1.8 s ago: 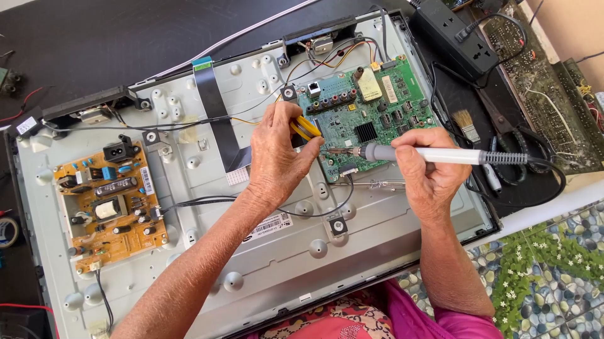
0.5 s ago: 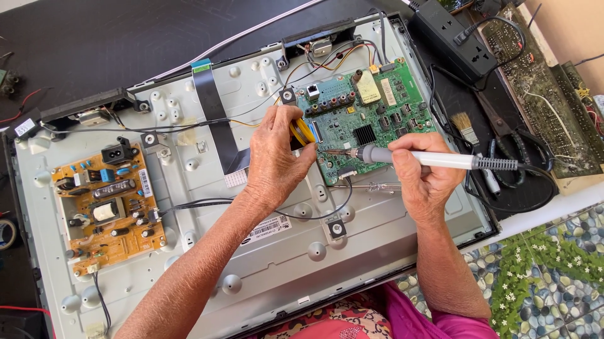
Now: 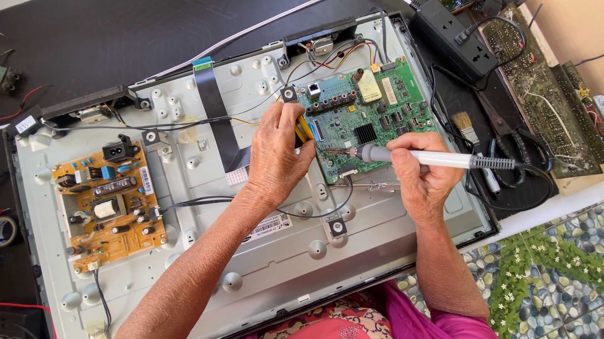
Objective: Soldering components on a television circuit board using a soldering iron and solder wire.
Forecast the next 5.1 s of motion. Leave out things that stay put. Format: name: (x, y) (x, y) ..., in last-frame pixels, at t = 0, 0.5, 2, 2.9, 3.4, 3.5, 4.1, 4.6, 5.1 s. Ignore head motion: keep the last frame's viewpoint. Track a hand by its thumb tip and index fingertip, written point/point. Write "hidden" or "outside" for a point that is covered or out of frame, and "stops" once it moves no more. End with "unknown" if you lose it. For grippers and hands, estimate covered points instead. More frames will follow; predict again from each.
white and grey soldering iron: (418, 157) (418, 157) (419, 157) (419, 157) (417, 159) (417, 158) (419, 158) (457, 169) (468, 177)
yellow solder wire spool: (302, 130) (302, 130) (301, 129) (302, 129) (302, 128) (302, 128) (302, 129) (328, 136) (339, 137)
left hand: (307, 143)/(301, 115) (306, 143)/(302, 114) (306, 143)/(302, 114) (306, 143)/(301, 113) (306, 143)/(302, 114) (306, 143)/(302, 113) (306, 143)/(302, 113) (324, 151)/(330, 123) (324, 148)/(340, 119)
right hand: (398, 145)/(395, 144) (399, 145)/(396, 144) (399, 143)/(395, 143) (397, 144)/(394, 144) (397, 147)/(394, 145) (397, 145)/(393, 145) (399, 145)/(396, 145) (440, 157)/(435, 152) (446, 167)/(444, 161)

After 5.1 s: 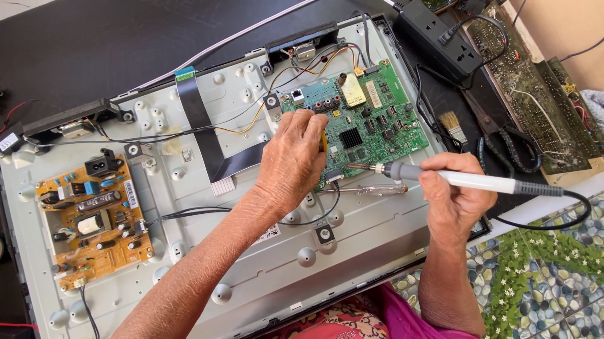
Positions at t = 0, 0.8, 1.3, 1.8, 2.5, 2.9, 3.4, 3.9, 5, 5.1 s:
white and grey soldering iron: (451, 179) (430, 175) stops
left hand: (309, 154)/(322, 125) (319, 152)/(324, 120) stops
right hand: (429, 170)/(427, 163) (400, 165)/(404, 160) (403, 166)/(407, 159) stops

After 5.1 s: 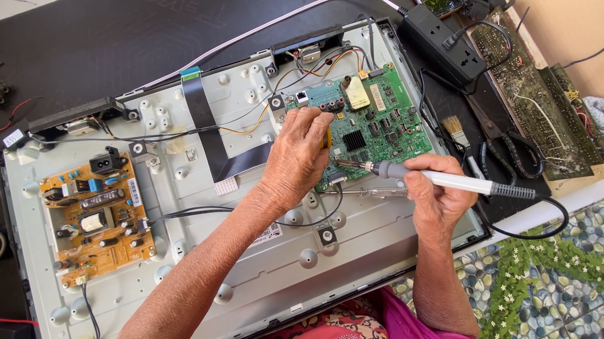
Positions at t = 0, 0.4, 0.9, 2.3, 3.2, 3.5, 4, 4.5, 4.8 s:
white and grey soldering iron: (434, 178) (433, 177) (434, 177) (435, 177) (451, 182) (453, 187) (450, 187) stops
yellow solder wire spool: (327, 138) (327, 138) (327, 139) (329, 139) (331, 142) (336, 145) (340, 145) stops
left hand: (322, 149)/(329, 119) (322, 150)/(330, 118) (321, 151)/(329, 120) (320, 150)/(330, 120) (328, 153)/(339, 118) (336, 156)/(347, 121) stops
right hand: (407, 165)/(410, 160) (407, 166)/(409, 160) (406, 165)/(410, 160) (408, 165)/(411, 161) (427, 171)/(428, 165) (429, 175)/(430, 171) (427, 176)/(428, 172) stops

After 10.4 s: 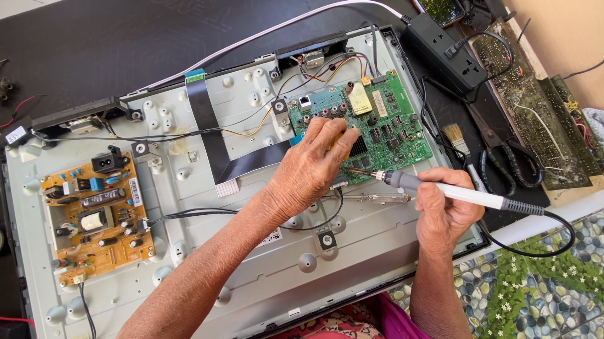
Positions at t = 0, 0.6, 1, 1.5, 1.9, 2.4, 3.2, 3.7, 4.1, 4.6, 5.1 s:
white and grey soldering iron: (444, 190) (444, 191) (443, 191) (454, 199) (461, 192) (455, 196) (455, 176) (432, 189) (424, 194) (424, 194) (420, 204)
yellow solder wire spool: (334, 143) (336, 143) (340, 145) (346, 150) (327, 159) (294, 177) (305, 168) (308, 170) (306, 169) stops
left hand: (334, 146)/(355, 131) (333, 145)/(355, 131) (339, 141)/(358, 135) (342, 138)/(359, 128) (330, 170)/(338, 133) (298, 191)/(296, 154) (306, 175)/(304, 146) (310, 181)/(308, 148) (307, 179)/(304, 148) (306, 178)/(300, 148) (304, 179)/(299, 152)
right hand: (424, 178)/(424, 175) (424, 179)/(424, 176) (420, 178)/(422, 176) (434, 188)/(431, 184) (477, 189)/(440, 180) (444, 192)/(430, 183) (419, 171)/(413, 158) (384, 185)/(379, 172) (380, 188)/(373, 179) (380, 191)/(373, 181) (374, 198)/(372, 187)

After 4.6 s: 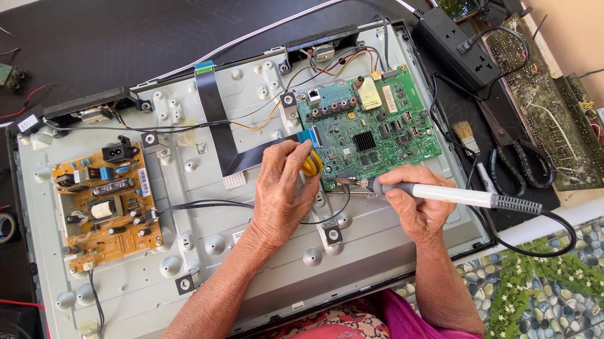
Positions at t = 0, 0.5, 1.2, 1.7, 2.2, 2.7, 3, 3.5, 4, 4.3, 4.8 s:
white and grey soldering iron: (435, 192) (430, 202) (427, 201) (426, 208) (426, 208) (427, 209) (426, 209) (477, 200) (464, 194) (469, 207) (486, 206)
yellow solder wire spool: (311, 164) (310, 166) (309, 166) (312, 169) (312, 169) (313, 169) (312, 170) (318, 176) (322, 177) (340, 191) (355, 192)
left hand: (314, 173)/(309, 142) (313, 174)/(309, 147) (315, 174)/(306, 148) (317, 176)/(310, 150) (314, 177)/(310, 150) (313, 177)/(311, 152) (312, 177)/(312, 152) (313, 176)/(317, 156) (317, 176)/(318, 158) (334, 186)/(337, 172) (348, 189)/(353, 172)
right hand: (390, 188)/(383, 178) (384, 195)/(382, 184) (380, 192)/(380, 182) (377, 197)/(375, 189) (377, 197)/(375, 189) (379, 197)/(375, 188) (377, 199)/(373, 189) (443, 185)/(445, 172) (422, 172)/(432, 160) (426, 187)/(435, 176) (453, 192)/(459, 180)

